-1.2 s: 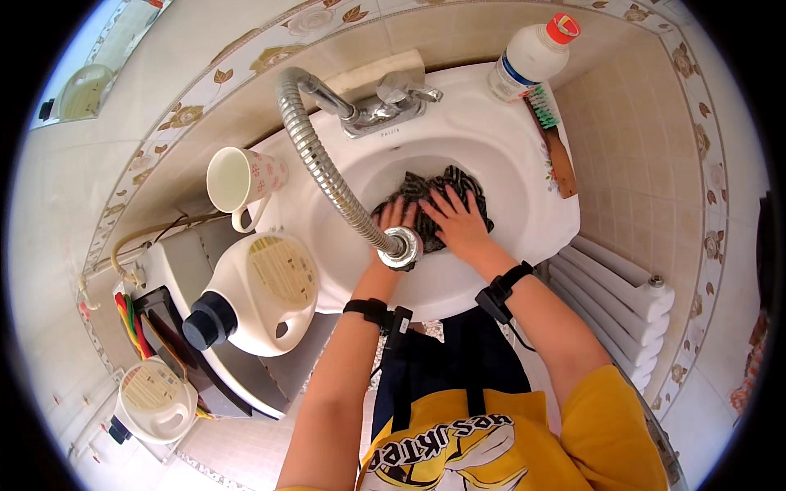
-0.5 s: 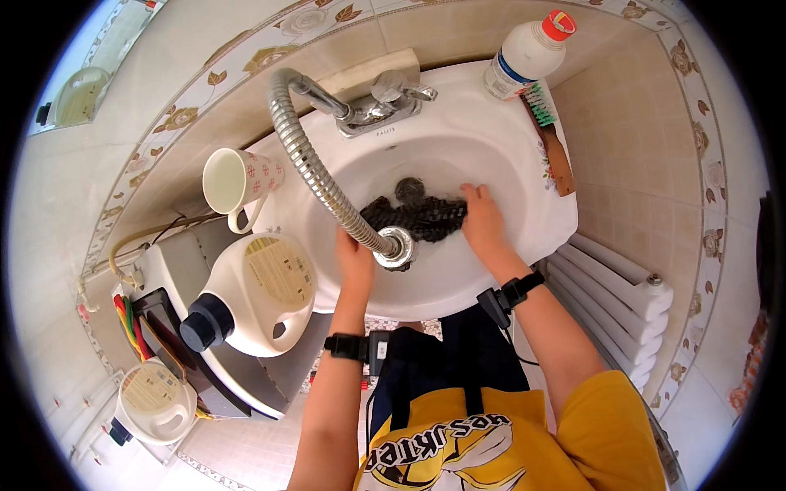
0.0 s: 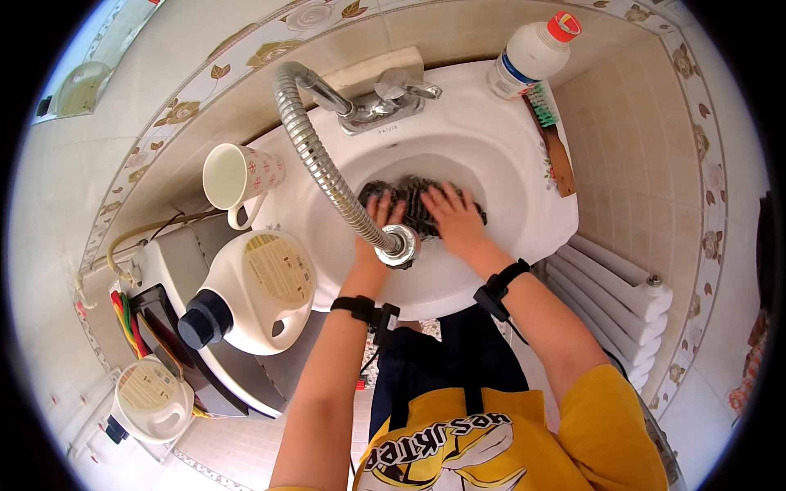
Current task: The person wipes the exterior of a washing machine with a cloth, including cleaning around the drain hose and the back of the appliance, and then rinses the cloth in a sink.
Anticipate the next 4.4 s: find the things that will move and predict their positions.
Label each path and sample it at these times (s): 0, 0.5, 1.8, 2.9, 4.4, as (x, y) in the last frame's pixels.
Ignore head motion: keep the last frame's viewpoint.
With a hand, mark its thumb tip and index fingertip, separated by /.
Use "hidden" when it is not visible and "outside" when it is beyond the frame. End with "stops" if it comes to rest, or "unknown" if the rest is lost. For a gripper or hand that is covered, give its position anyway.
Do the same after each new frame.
dark striped cloth: (418, 206) (422, 209) (419, 226) (414, 230) (429, 237)
left hand: (399, 230)/(399, 196) (414, 250)/(404, 204) (410, 214)/(405, 202) (408, 216)/(396, 208) (428, 217)/(426, 209)
right hand: (443, 218)/(434, 188) (446, 223)/(439, 197) (415, 208)/(415, 210) (435, 93)/(430, 136) (431, 203)/(419, 217)

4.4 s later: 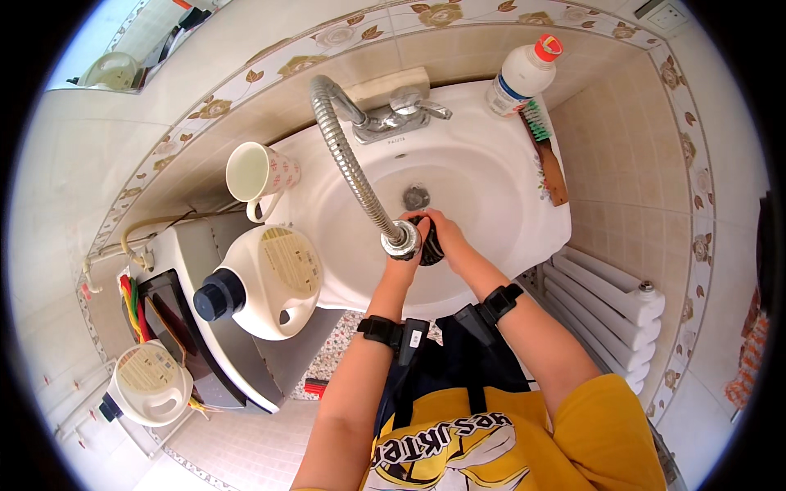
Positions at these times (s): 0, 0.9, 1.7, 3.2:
dark striped cloth: (429, 242) (422, 256) (423, 249) (447, 247)
left hand: (428, 222)/(427, 215) (414, 221)/(425, 225) (418, 228)/(413, 227) (435, 229)/(450, 228)
right hand: (431, 210)/(420, 224) (413, 230)/(418, 231) (423, 226)/(426, 236) (441, 232)/(443, 231)

